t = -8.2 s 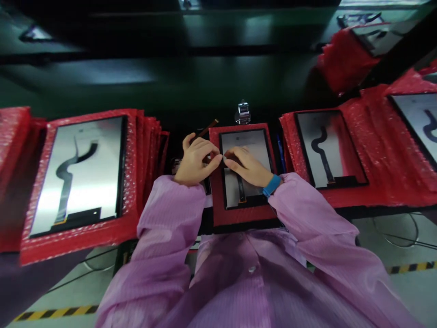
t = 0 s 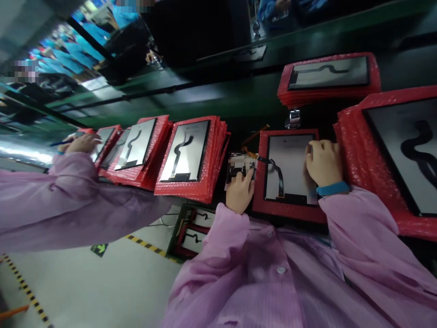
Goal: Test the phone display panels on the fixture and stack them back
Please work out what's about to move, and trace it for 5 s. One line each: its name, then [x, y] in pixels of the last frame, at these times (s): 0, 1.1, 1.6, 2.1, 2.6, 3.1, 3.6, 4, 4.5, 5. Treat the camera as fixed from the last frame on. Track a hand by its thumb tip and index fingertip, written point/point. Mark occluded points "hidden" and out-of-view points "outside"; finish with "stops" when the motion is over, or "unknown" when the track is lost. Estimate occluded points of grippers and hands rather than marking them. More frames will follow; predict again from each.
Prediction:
display panel with black flex cable: [290, 169] [290, 169] [295, 166] [256, 157] [255, 159] [255, 159] [257, 159] [259, 158] [268, 163] [269, 166]
left hand: [250, 181]/[251, 170] [249, 182]/[251, 170] [268, 189]/[269, 179] [224, 166]/[242, 156] [236, 165]/[244, 151] [237, 165]/[245, 151] unknown
right hand: [309, 153]/[307, 145] [313, 164]/[309, 153] [309, 189]/[318, 171] [244, 203]/[252, 169] [258, 175]/[266, 157] [265, 164]/[267, 149] [274, 148]/[278, 135] [265, 172]/[266, 140] [282, 165]/[261, 144] [283, 165]/[262, 145]

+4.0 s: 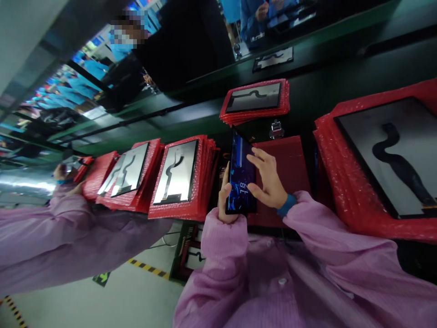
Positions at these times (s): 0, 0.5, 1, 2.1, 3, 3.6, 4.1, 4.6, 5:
display panel with black flex cable: [242, 173] [249, 177] [247, 181] [270, 179] stops
left hand: [225, 182]/[234, 166] [235, 187]/[237, 181] [240, 193]/[244, 182] [241, 167]/[244, 165] [245, 174]/[247, 178] [222, 162]/[224, 155] [220, 168]/[226, 168] [222, 167]/[227, 172] [220, 166]/[225, 171]
right hand: [246, 188]/[243, 158] [260, 180]/[241, 161] [261, 181]/[240, 162] [249, 173]/[248, 175] [249, 176]/[250, 179] [254, 163]/[254, 168] [253, 164]/[249, 163] [229, 166]/[230, 169] [228, 166]/[230, 168]

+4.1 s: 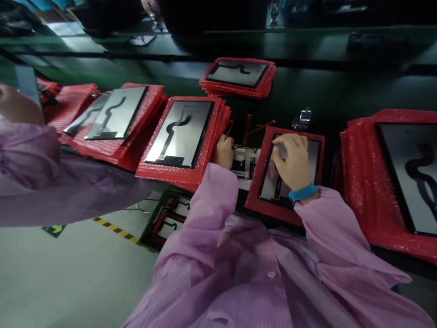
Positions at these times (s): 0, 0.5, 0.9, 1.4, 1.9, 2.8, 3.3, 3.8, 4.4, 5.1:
left hand: [229, 144]/[236, 145] [232, 144]/[236, 151] [231, 142]/[234, 149] [230, 143]/[233, 148] [230, 143]/[234, 148] [229, 147]/[235, 149] [238, 130]/[243, 131] [247, 135]/[248, 125] [241, 131]/[247, 124] [235, 150]/[239, 146]
right hand: [277, 148]/[272, 146] [242, 144]/[240, 148] [240, 144]/[240, 147] [241, 144]/[239, 147] [239, 144]/[237, 146] [236, 142]/[238, 146] [264, 129]/[259, 128] [293, 137]/[290, 134] [287, 142]/[283, 137] [250, 157]/[248, 158]

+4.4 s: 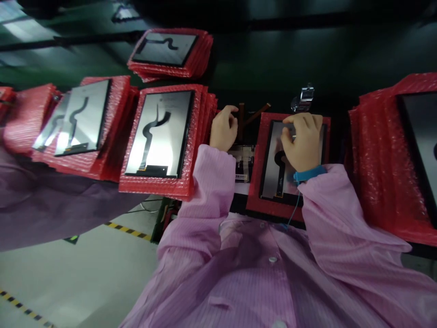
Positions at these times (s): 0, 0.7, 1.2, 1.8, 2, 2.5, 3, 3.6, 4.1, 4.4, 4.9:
left hand: [233, 122]/[238, 113] [228, 146]/[233, 141] [226, 151]/[228, 143] [226, 151]/[229, 143] [226, 151]/[229, 143] [225, 151]/[231, 144] [227, 150]/[231, 145] stops
right hand: [287, 131]/[282, 125] [246, 153]/[244, 154] [234, 139]/[232, 142] [232, 139]/[230, 144] [232, 141]/[230, 145] [234, 142]/[232, 148] [234, 144]/[231, 144] stops

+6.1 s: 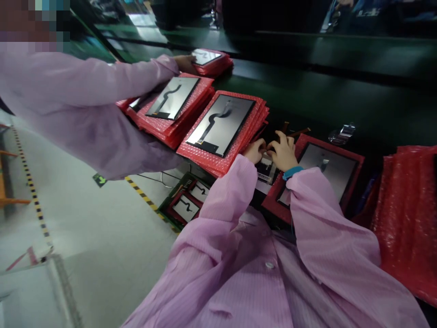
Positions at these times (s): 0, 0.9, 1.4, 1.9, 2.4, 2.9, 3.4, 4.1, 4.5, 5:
left hand: [262, 152]/[265, 151] [267, 154]/[267, 151] [273, 154]/[266, 148] [273, 154]/[267, 150] [271, 154]/[269, 151] [267, 153]/[267, 151] [264, 150]/[268, 150] stops
right hand: [269, 152]/[267, 152] [271, 148]/[271, 152] [276, 149]/[279, 151] [275, 150]/[278, 151] [273, 149]/[276, 151] [271, 148]/[273, 150] [270, 148]/[270, 150] [269, 150]/[267, 150] stops

